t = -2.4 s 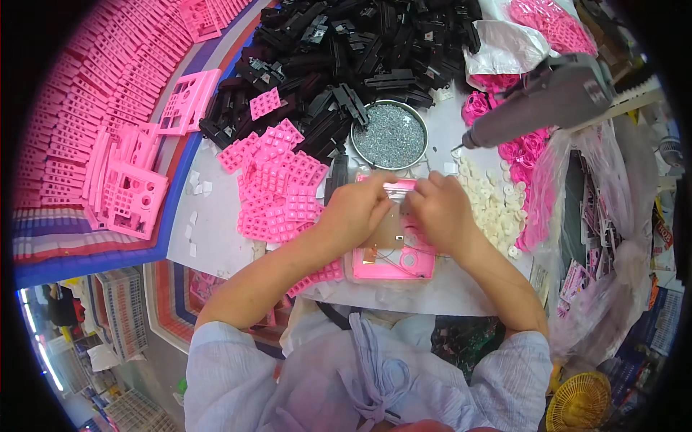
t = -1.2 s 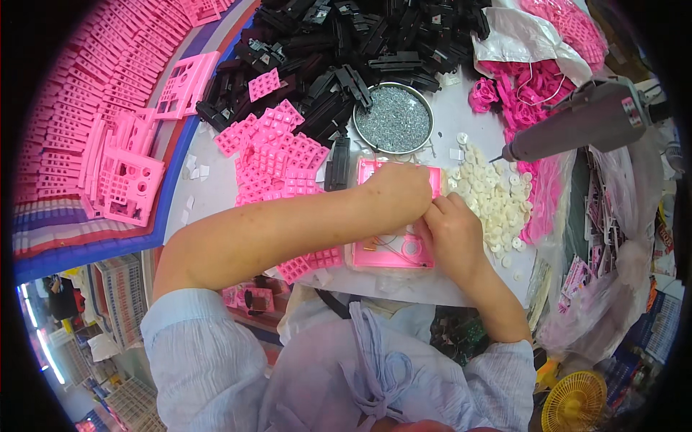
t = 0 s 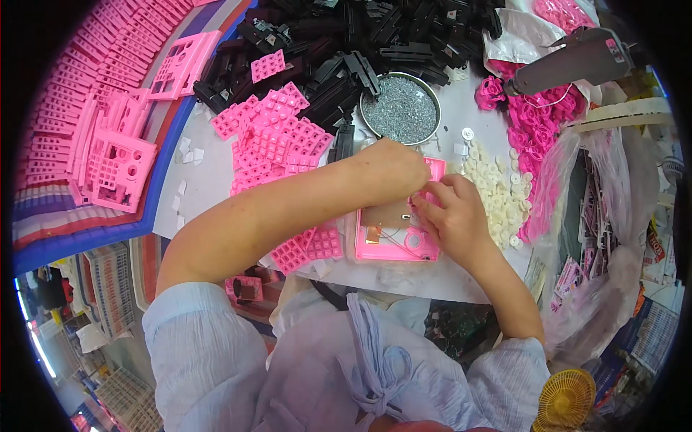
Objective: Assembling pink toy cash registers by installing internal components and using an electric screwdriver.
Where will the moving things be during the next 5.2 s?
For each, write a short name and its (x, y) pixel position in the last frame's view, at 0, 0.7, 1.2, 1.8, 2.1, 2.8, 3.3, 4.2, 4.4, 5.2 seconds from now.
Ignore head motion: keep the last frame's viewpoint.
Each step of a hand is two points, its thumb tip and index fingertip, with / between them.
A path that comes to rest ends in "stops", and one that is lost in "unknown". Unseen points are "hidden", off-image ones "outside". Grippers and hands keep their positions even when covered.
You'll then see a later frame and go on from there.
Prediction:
black plastic feeder mechanism: hidden hidden hidden hidden hidden (471, 65) (419, 204) (408, 207) (406, 209) (395, 207)
left hand: (404, 184)/(402, 178) (386, 145)/(378, 138) (401, 187)/(398, 177) (394, 198)/(398, 192) (394, 198)/(394, 190) (392, 198)/(394, 189) (387, 194)/(388, 187) (390, 196)/(385, 190) (392, 203)/(387, 197) (394, 195)/(389, 190)
right hand: (424, 212)/(418, 197) (417, 216)/(413, 194) (410, 184)/(416, 179) (452, 180)/(454, 155) (513, 105)/(513, 92) (474, 75)/(482, 66) (448, 203)/(446, 190) (421, 223)/(413, 193) (418, 227)/(409, 197) (418, 222)/(410, 201)

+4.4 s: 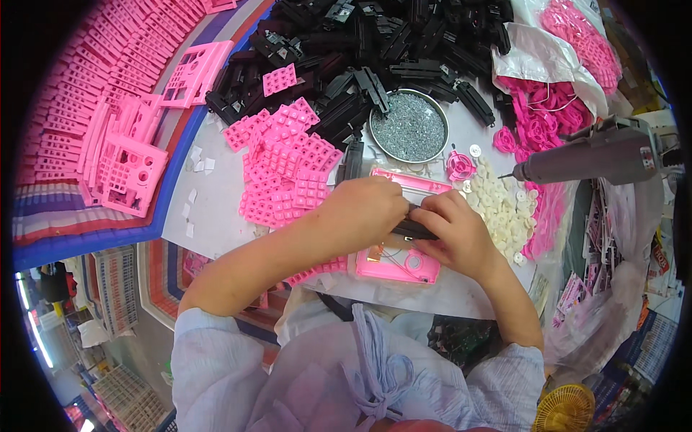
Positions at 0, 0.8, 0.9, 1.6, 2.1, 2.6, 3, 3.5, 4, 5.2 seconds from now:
left hand: (400, 220)/(394, 214) (402, 212)/(397, 207) (403, 212)/(398, 207) (417, 140)/(410, 135) (407, 190)/(402, 182) (395, 200)/(392, 195) (398, 207)/(392, 202) (398, 209)/(398, 202) (392, 211)/(398, 203) (399, 214)/(395, 208)
right hand: (424, 244)/(416, 215) (423, 240)/(416, 219) (425, 240)/(417, 219) (563, 217)/(602, 198) (470, 226)/(504, 184) (432, 235)/(432, 203) (430, 236)/(425, 206) (429, 237)/(426, 206) (428, 238)/(427, 207) (426, 243)/(417, 220)

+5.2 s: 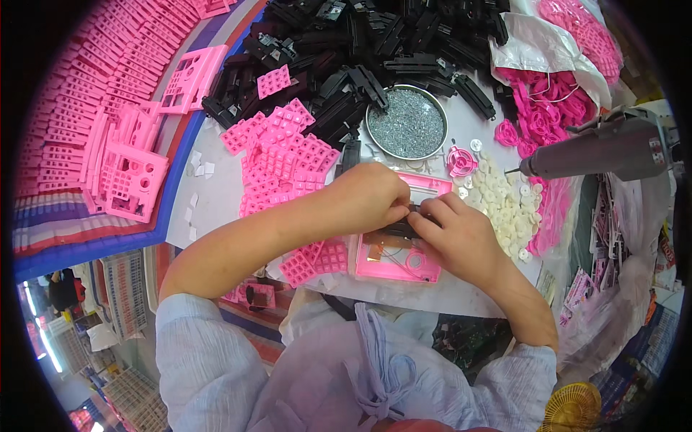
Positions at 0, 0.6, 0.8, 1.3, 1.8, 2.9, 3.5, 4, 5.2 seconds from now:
black plastic feeder mechanism: (405, 225) (407, 224) (410, 225) (408, 222) (410, 221) (421, 221) (410, 221) (406, 223) (406, 188)
gray electric screwdriver: (598, 149) (598, 149) (598, 149) (598, 149) (577, 123) (556, 292) (529, 259) (524, 259) (601, 57)
left hand: (398, 212)/(394, 206) (403, 208)/(396, 202) (403, 210)/(397, 204) (413, 154)/(405, 151) (410, 140)/(405, 134) (409, 246)/(412, 230) (398, 241)/(404, 207) (403, 243)/(407, 208) (396, 229)/(393, 183)
right hand: (426, 241)/(416, 218) (426, 238)/(420, 214) (428, 245)/(422, 219) (435, 244)/(424, 214) (541, 140)/(536, 87) (467, 298)/(475, 256) (435, 243)/(444, 219) (425, 240)/(431, 224) (424, 178)/(438, 174)

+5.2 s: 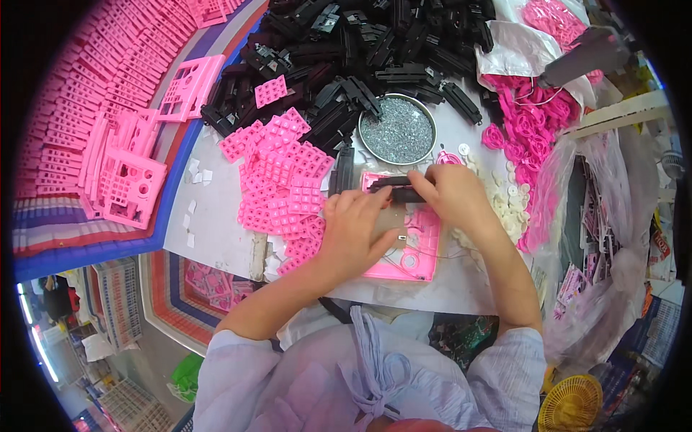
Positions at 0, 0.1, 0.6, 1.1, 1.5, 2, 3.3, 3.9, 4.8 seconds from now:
pink toy panel with circuit board: (401, 227) (401, 227) (401, 227) (401, 227) (401, 227) (401, 227) (401, 227) (199, 324) hidden
black plastic feeder mechanism: (398, 190) (395, 192) (406, 191) (403, 193) (403, 193) (403, 193) (422, 195) hidden hidden
gray electric screwdriver: (582, 57) (582, 57) (582, 57) (538, 158) (517, 147) (567, 198) (495, 151) (551, 86) (551, 86)
dark pink round knob: (449, 159) (449, 159) (449, 159) (449, 159) (449, 159) (449, 159) hidden (447, 166) (411, 228)
left hand: (390, 231)/(385, 187) (392, 233)/(387, 190) (390, 218)/(391, 188) (392, 134)/(389, 135) (402, 132)/(394, 131) (419, 210)/(415, 205) (410, 204)/(416, 183) (185, 312)/(183, 282) (392, 281)/(400, 252)
right hand: (414, 182)/(428, 178) (415, 190)/(424, 169) (436, 209)/(428, 178) (482, 210)/(455, 96) (465, 152)/(465, 128) (499, 203)/(499, 154) (431, 161)/(437, 142) (461, 169)/(453, 158) (417, 229)/(424, 226)

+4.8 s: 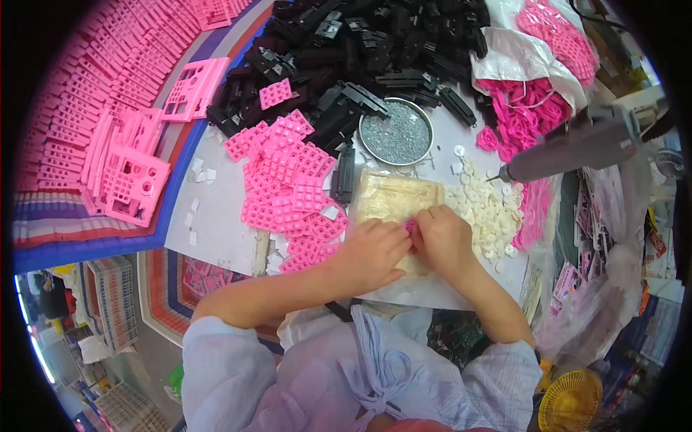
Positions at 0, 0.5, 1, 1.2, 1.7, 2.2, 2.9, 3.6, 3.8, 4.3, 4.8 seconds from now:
pink toy panel with keypad holes: (200, 89) (189, 79) (280, 63) (426, 203) (384, 216) (435, 230) (403, 212) (405, 215) (400, 219) (382, 209) (426, 222)
Hello Kitty printed faceplate: hidden hidden hidden hidden (568, 288) (567, 230) (376, 212) (376, 222) (375, 225) (364, 219) (378, 207)
left hand: (393, 278)/(402, 249) (230, 95)/(220, 89) (297, 138)/(276, 123) (379, 258)/(378, 223) (333, 215)/(310, 163) (388, 236)/(391, 196) (363, 216)/(324, 168) (379, 243)/(335, 172) (370, 234)/(333, 176) (317, 177)/(329, 174) (383, 168)/(393, 151)
right hand: (418, 228)/(425, 225) (425, 235)/(426, 218) (411, 231)/(418, 186) (422, 244)/(409, 220) (562, 268)/(572, 267) (550, 277)/(571, 241) (408, 247)/(421, 210) (397, 263)/(409, 211) (398, 269)/(406, 213) (398, 273)/(397, 226) (399, 243)/(401, 231)

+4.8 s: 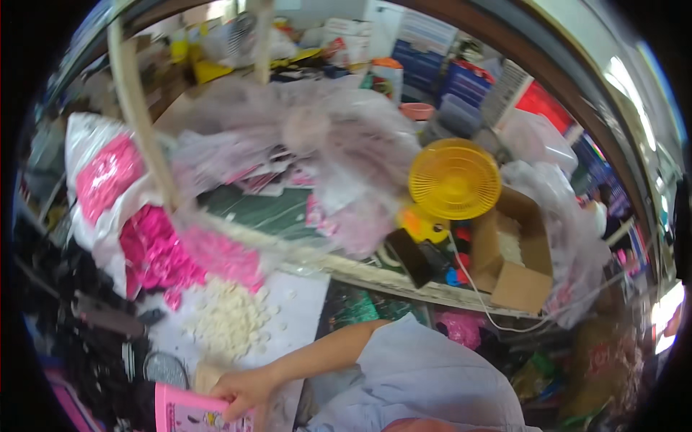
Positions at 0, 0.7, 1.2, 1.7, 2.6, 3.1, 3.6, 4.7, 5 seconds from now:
pink toy panel with keypad holes: (200, 414) (159, 355) (189, 416) (196, 409) (228, 405) (227, 404) (219, 408) (224, 405) (227, 401)
Hello Kitty printed faceplate: (209, 421) (201, 425) (195, 427) hidden hidden hidden hidden hidden hidden
left hand: (184, 409)/(176, 393) (183, 356)/(179, 340) outside/(160, 421) outside outside/(238, 422) (259, 417)/(241, 406) (244, 411)/(232, 405) (257, 412)/(243, 409) (264, 412)/(247, 407)
right hand: (227, 421)/(223, 412) (202, 396)/(203, 388) (217, 417)/(206, 404) (207, 380)/(191, 379) (245, 381)/(222, 382) (194, 321)/(186, 323) (214, 372)/(203, 370) (240, 392)/(234, 389) (236, 393)/(234, 389)

